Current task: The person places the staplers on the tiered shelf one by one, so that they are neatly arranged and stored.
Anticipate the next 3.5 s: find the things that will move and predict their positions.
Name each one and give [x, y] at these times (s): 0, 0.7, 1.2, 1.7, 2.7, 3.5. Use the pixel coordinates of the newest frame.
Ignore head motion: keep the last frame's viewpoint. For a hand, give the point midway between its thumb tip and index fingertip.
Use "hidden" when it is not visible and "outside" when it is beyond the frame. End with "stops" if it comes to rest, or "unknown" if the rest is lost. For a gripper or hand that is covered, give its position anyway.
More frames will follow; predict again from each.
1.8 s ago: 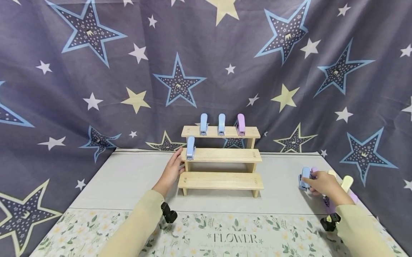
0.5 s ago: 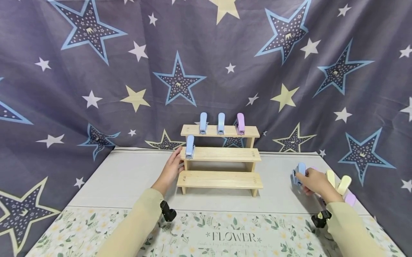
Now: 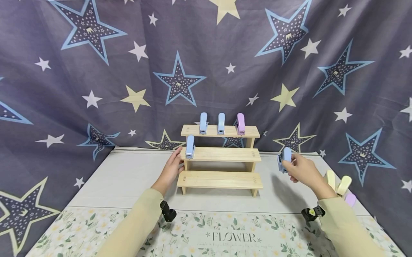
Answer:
light blue stapler: [286, 159] [243, 150] [221, 149] [213, 148] stops
right hand: [280, 162] [239, 154] [218, 152] [210, 150] [208, 149] [253, 157]

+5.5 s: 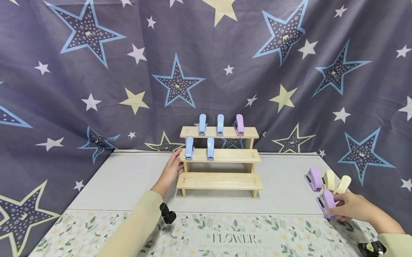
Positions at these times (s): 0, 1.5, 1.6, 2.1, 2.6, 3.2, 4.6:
purple stapler: [328, 204] [269, 163] [262, 160] [239, 151] [232, 150] stops
right hand: [322, 207] [264, 166] [258, 164] [236, 155] [228, 153] [228, 152] [308, 170]

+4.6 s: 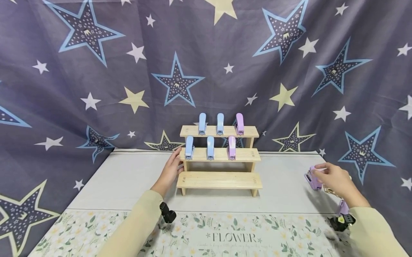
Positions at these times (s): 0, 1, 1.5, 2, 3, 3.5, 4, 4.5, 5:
purple stapler: [314, 178] [313, 180] [309, 180] [297, 166] [255, 151] [250, 149] stops
right hand: [308, 169] [309, 184] [305, 181] [292, 169] [252, 154] [246, 152] [245, 150] [255, 153] [284, 165]

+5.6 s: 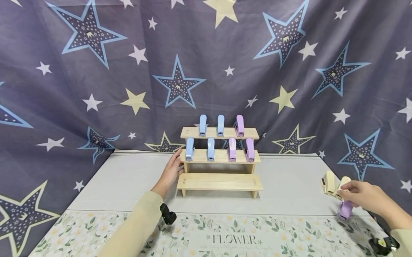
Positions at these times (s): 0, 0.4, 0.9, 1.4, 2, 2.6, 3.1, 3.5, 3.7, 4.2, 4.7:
purple stapler: [346, 208] [346, 208] [348, 207] [347, 207] [327, 197] [281, 182] [237, 177] [210, 178] [204, 177] [198, 175] [198, 175]

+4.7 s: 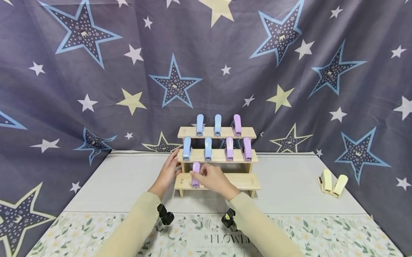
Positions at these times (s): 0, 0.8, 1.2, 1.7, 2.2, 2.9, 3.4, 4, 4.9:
pale yellow stapler: [326, 181] [326, 181] [326, 181] [326, 181] [326, 181] [323, 180] [313, 179] [302, 177] [246, 177]
right hand: [192, 175] [219, 177] [242, 177] [287, 174] [322, 175] [318, 183] unknown

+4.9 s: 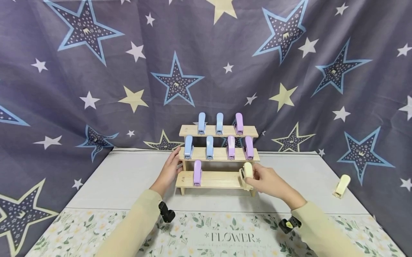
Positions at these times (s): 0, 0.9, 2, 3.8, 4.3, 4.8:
pale yellow stapler: [247, 176] [221, 174] stops
pale yellow stapler: [342, 186] [342, 186] [342, 186] [341, 186] [334, 184] [325, 183]
right hand: [244, 178] [217, 175] [238, 175] [337, 186] unknown

